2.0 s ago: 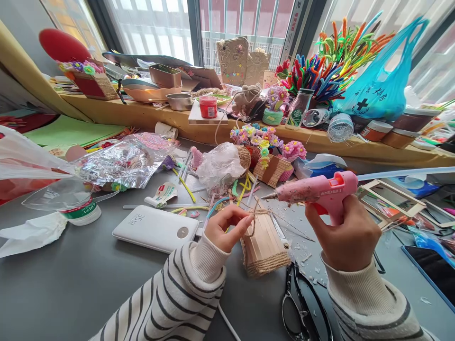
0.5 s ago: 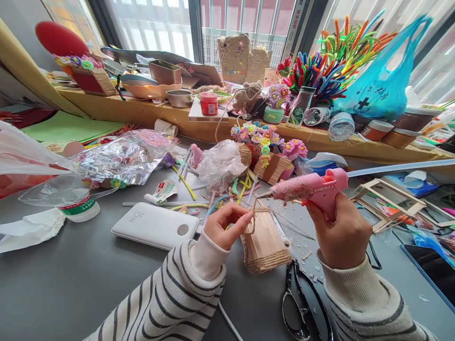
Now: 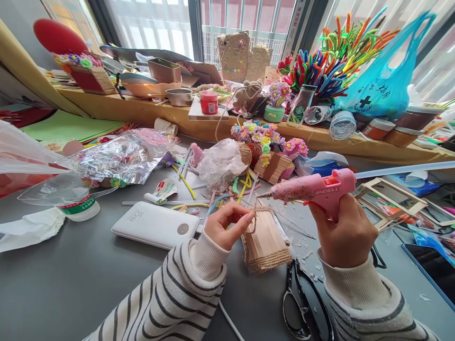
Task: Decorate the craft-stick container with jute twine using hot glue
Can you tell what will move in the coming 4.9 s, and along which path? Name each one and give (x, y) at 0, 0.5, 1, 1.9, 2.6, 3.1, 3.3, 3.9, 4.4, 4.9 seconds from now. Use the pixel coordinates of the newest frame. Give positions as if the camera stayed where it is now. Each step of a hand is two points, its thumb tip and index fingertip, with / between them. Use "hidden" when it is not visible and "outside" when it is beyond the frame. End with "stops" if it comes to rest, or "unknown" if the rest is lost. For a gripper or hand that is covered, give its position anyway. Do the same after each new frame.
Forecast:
pink hot glue gun: (322, 189) (323, 189) (334, 182) (418, 175) (366, 200) (329, 217) stops
right hand: (309, 199)/(325, 193) (310, 199)/(323, 198) (321, 191)/(339, 186) (405, 183)/(391, 192) unknown

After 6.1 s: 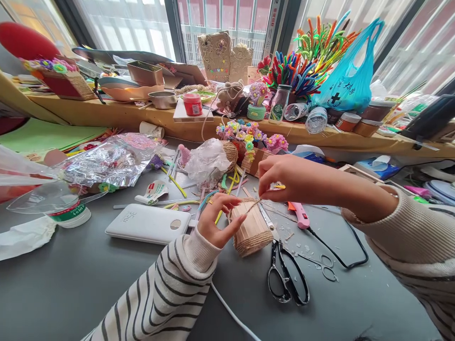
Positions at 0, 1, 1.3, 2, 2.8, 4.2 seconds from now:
short piece of jute twine: (252, 207) (253, 219) (253, 218) (253, 217) (256, 220) (261, 219)
left hand: (242, 215)/(240, 203) (254, 248)/(240, 196) (256, 253)/(242, 198) (235, 220)/(237, 220) (234, 222)/(239, 219) (248, 218)/(250, 220)
right hand: (264, 195)/(263, 202) (283, 220)/(278, 221) (282, 220)/(276, 220) (280, 215)/(275, 215) (284, 224)/(277, 221) (285, 223)/(278, 219)

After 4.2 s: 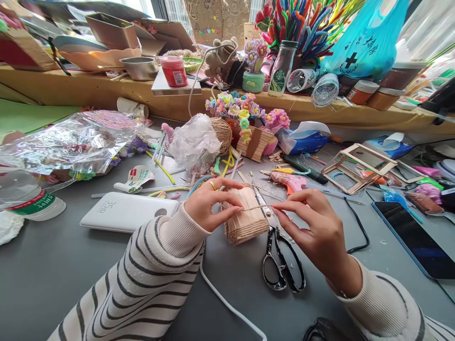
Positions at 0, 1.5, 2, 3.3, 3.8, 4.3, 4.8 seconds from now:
left hand: (239, 207)/(242, 209) (240, 206)/(244, 208) (244, 246)/(240, 200) (244, 234)/(252, 215) stops
right hand: (282, 212)/(274, 207) (275, 221)/(271, 216) (275, 223)/(269, 218) (274, 225)/(266, 218) (278, 238)/(266, 221) (278, 233)/(265, 213) (274, 236)/(258, 216)

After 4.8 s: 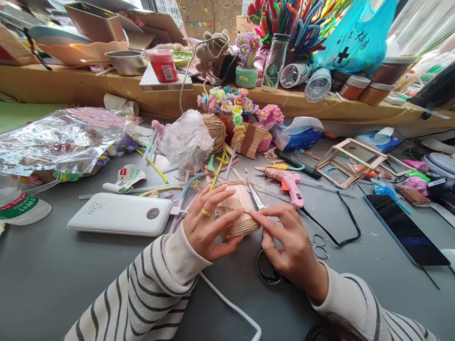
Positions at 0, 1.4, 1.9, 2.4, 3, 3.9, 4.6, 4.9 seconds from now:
short piece of jute twine: (246, 211) (249, 212) (242, 212) (240, 208) (231, 188) (221, 193) stops
left hand: (236, 231)/(243, 213) (239, 233)/(244, 211) (228, 231)/(232, 210) (223, 223)/(229, 204) (225, 205)/(225, 205) (221, 205)/(223, 203) (222, 204)/(223, 207) (221, 203)/(220, 203)
right hand: (268, 232)/(252, 212) (263, 216)/(258, 217) (263, 219)/(256, 219) (266, 215)/(261, 213) (255, 197)/(254, 183) (226, 196)/(225, 197) (226, 199)/(223, 199) (228, 198)/(224, 199)

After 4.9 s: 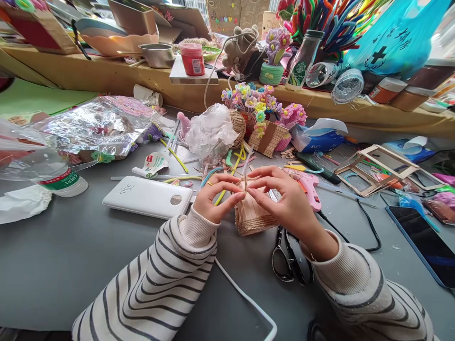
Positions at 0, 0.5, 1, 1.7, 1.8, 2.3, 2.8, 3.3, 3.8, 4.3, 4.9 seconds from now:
short piece of jute twine: (245, 186) (238, 183) (239, 187) (240, 186) (240, 186) (238, 185) (239, 184) (239, 186) (238, 187) (236, 188) (264, 184)
left hand: (242, 195)/(241, 196) (240, 195)/(242, 186) (237, 188)/(240, 188) (239, 190)/(239, 189) (239, 191)/(239, 190) (239, 193)/(239, 191) (238, 192)/(239, 190) (238, 193)/(239, 193) (238, 192)/(238, 192) (239, 192)/(234, 189) (258, 195)/(260, 187)
right hand: (251, 191)/(247, 192) (249, 193)/(242, 192) (246, 192)/(242, 193) (247, 192)/(243, 194) (247, 192)/(243, 194) (247, 193)/(244, 195) (248, 192)/(245, 193) (247, 194)/(245, 195) (249, 193)/(246, 193) (283, 178)/(284, 180) (297, 192)/(309, 190)

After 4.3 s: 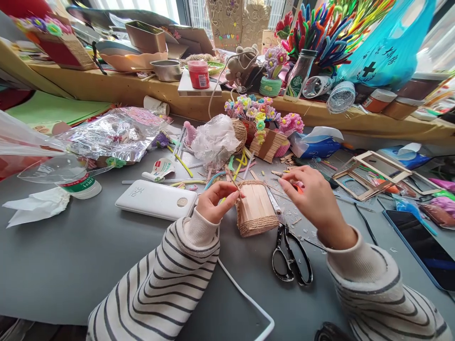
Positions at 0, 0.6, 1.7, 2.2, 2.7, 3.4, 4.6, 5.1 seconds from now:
pink hot glue gun: (299, 187) (302, 186) (302, 174) (303, 178) (303, 183) stops
short piece of jute twine: (238, 190) (264, 187) (250, 183) (252, 184) (249, 182) (247, 195) (249, 184) (246, 189)
left hand: (242, 194)/(236, 192) (259, 197)/(261, 189) (244, 189)/(240, 187) (242, 188)/(240, 191) (241, 188)/(238, 189) (246, 188)/(243, 190) (248, 196)/(245, 194) (249, 197)/(245, 196)
right hand: (282, 181)/(283, 184) (297, 196)/(308, 194) (295, 184)/(296, 183) (267, 192)/(267, 183) (259, 191)/(260, 192) (257, 188)/(260, 192) (258, 190)/(256, 182) (254, 197)/(250, 197)

